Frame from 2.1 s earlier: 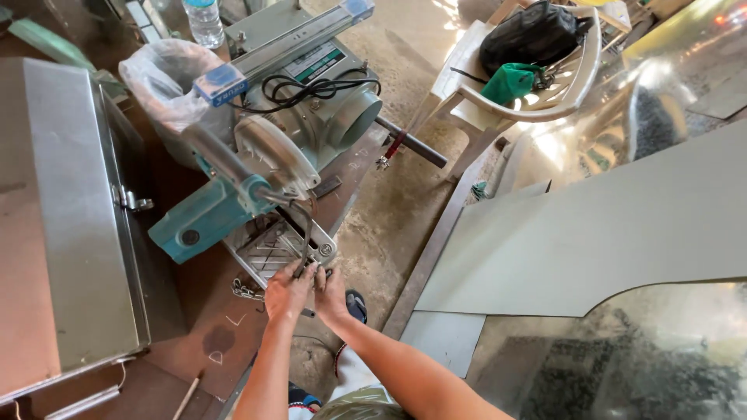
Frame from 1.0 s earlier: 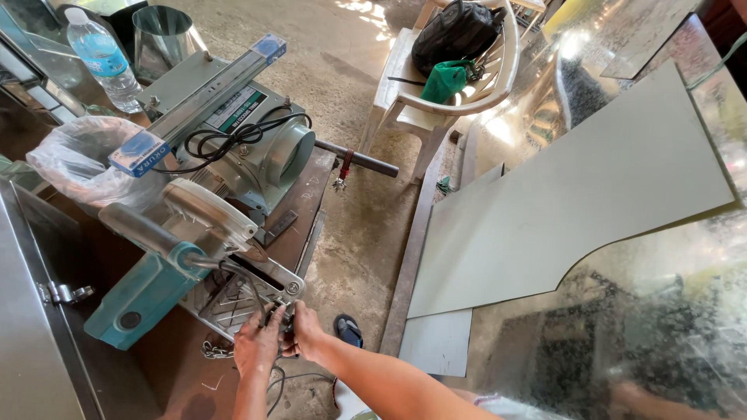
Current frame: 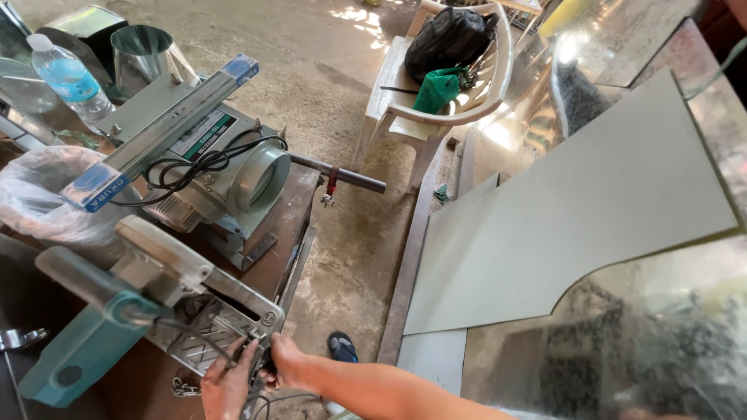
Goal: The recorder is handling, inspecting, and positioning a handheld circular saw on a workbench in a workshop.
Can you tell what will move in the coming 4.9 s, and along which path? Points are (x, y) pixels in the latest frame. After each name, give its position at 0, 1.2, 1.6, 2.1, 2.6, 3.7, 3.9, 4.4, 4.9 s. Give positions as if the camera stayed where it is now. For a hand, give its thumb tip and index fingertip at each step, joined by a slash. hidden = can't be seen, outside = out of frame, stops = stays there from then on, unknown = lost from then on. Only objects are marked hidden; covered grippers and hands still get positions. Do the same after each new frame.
teal circular saw: (134, 306) (121, 308) (121, 308) (128, 310) (116, 325) (80, 327) (64, 350) (72, 364) (80, 377)
black power cord of the saw: (216, 346) (235, 347) (232, 343) (190, 350) stops
short metal chain: (184, 387) (161, 392) (185, 393) (172, 403) (157, 411) outside outside (155, 416) (168, 407)
left hand: (253, 347)/(244, 340) (178, 390)/(167, 411) (150, 403)/(146, 418) (149, 403)/(150, 414) (169, 411)/outside (164, 412)/outside outside outside/(146, 414) (172, 412)/(152, 417)
right hand: (273, 334)/(263, 354) (331, 355)/(338, 347) (324, 355)/(333, 351) (309, 339)/(317, 336) (326, 301)/(330, 299) (8, 337)/outside outside (38, 337)/outside (128, 355)/(94, 362)

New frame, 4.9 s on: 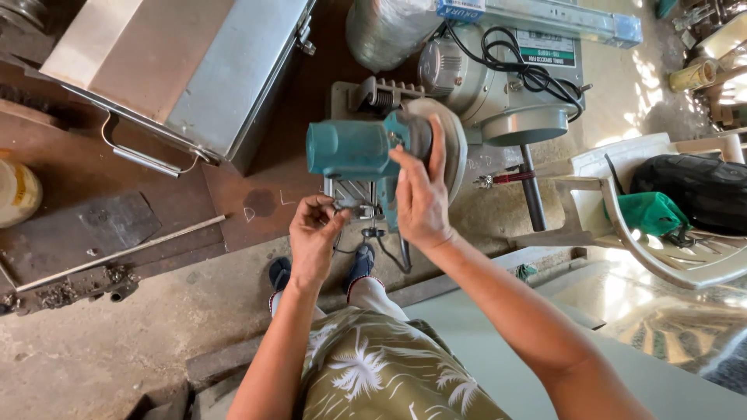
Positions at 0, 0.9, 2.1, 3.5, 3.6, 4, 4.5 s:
teal circular saw: (385, 149) (389, 155) (425, 162) (407, 161) (405, 161) (392, 158) (369, 161)
short metal chain: (348, 210) hidden hidden (409, 224) (407, 224) (401, 232) (398, 231)
left hand: (343, 214)/(332, 201) (369, 189)/(376, 181) (421, 182)/(405, 167) (428, 187)/(404, 172) (426, 187)/(402, 173) (425, 192)/(393, 176) (403, 209)/(379, 182)
right hand: (408, 169)/(395, 148) (387, 197)/(379, 183) (410, 215)/(422, 186) (412, 233)/(416, 230) (410, 235)/(412, 228) (393, 232)/(396, 227) (395, 234)/(402, 235)

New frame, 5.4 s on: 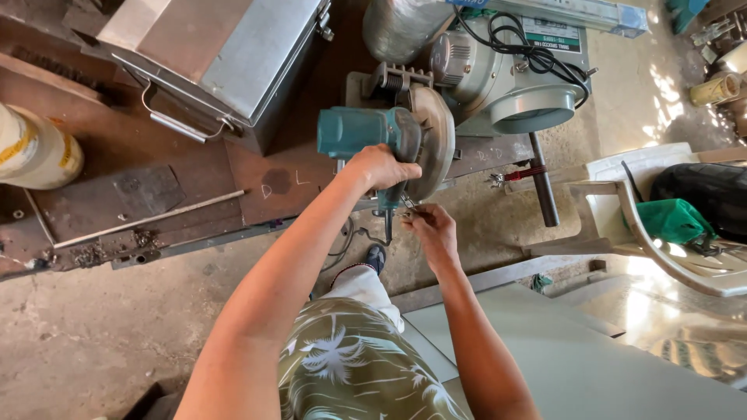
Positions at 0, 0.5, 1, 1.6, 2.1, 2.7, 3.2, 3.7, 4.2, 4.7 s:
teal circular saw: (394, 138) (395, 133) (394, 131) (383, 127) (382, 125) (385, 124) stops
right hand: (415, 214)/(414, 211) (410, 219)/(406, 220) (403, 211)/(399, 210) (387, 196)/(381, 193) (373, 204)/(381, 200) (378, 190)/(387, 186) (378, 186)/(385, 187) (372, 189)/(378, 185) (375, 193)/(384, 186) (380, 200)/(383, 196)

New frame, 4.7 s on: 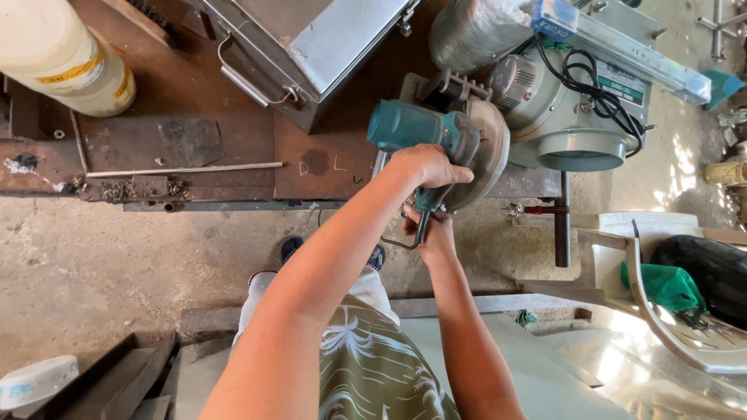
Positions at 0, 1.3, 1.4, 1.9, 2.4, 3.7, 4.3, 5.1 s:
teal circular saw: (444, 135) (443, 164) stops
black power cord of the saw: (403, 245) (551, 280) (566, 276) (505, 166) (469, 200) (598, 248) (469, 171) (442, 181)
left hand: (473, 178)/(443, 168) (513, 396)/(495, 394) (515, 386)/(487, 390) (480, 97)/(465, 104) (438, 128)/(428, 122) (537, 385)/(540, 339) (452, 75)/(457, 89) (406, 98)/(399, 94)
right hand: (410, 206)/(413, 203) (574, 285)/(547, 272) (587, 280)/(550, 264) (485, 225)/(492, 211) (359, 262)/(390, 227) (619, 287)/(598, 278) (388, 252)/(378, 253) (487, 200)/(481, 205)

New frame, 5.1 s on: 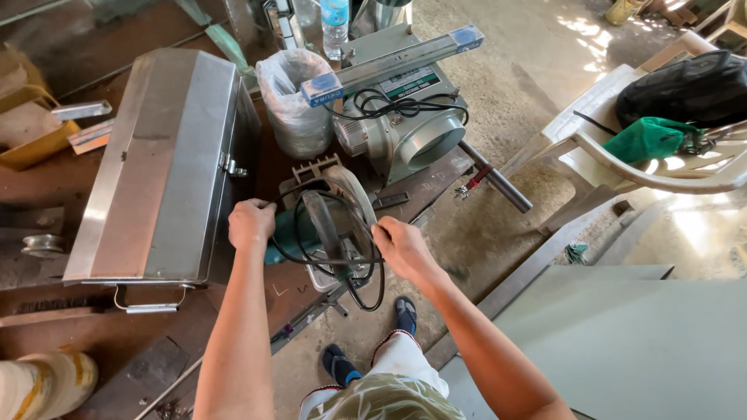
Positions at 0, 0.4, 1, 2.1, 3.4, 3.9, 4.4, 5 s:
black power cord of the saw: (338, 239) (339, 239) (328, 240) (348, 251) (325, 263) (322, 248) stops
left hand: (272, 205)/(267, 205) (287, 195)/(278, 201) (285, 204)/(267, 189) (304, 208)/(299, 185) (297, 266)/(303, 263) (282, 252)/(278, 261) (254, 215)/(244, 226) (263, 194)/(255, 193)
right hand: (374, 226)/(379, 230) (378, 260)/(377, 253) (351, 241)/(358, 251) (510, 296)/(504, 287) (293, 236)/(291, 236) (287, 208)/(284, 191) (306, 191)/(314, 178) (311, 185)/(319, 181)

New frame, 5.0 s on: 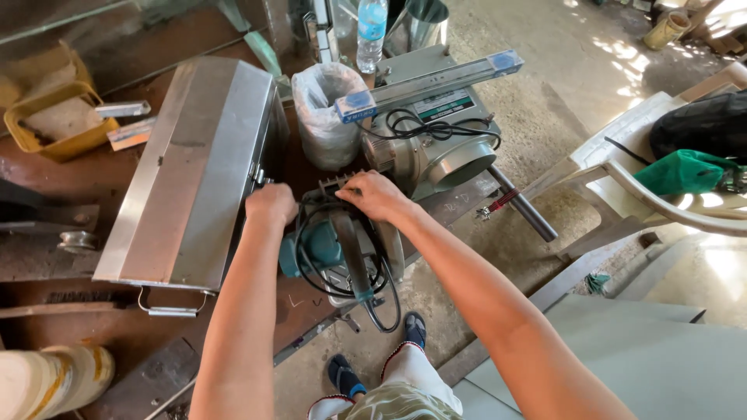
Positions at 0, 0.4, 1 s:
left hand: (288, 200)/(281, 198) (280, 219)/(272, 214) (317, 298)/(312, 296)
right hand: (338, 197)/(345, 193) (348, 182)/(356, 180) (450, 312)/(452, 323)

